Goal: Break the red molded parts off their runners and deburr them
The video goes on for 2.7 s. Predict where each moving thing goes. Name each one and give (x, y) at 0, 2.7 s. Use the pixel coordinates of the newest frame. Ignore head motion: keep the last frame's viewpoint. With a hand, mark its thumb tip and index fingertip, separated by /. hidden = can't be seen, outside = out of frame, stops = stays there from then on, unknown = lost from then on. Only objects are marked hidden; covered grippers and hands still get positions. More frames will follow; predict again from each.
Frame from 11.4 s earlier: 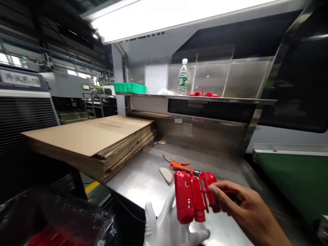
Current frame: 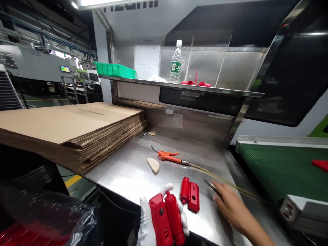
red molded plastic part: (167, 219) (118, 214)
slim metal utility knife: (214, 189) (206, 184)
beige half-round sponge: (153, 165) (157, 172)
left hand: (144, 196)/(171, 190) (101, 194)/(125, 183)
right hand: (216, 196)/(212, 183) (160, 175)/(160, 175)

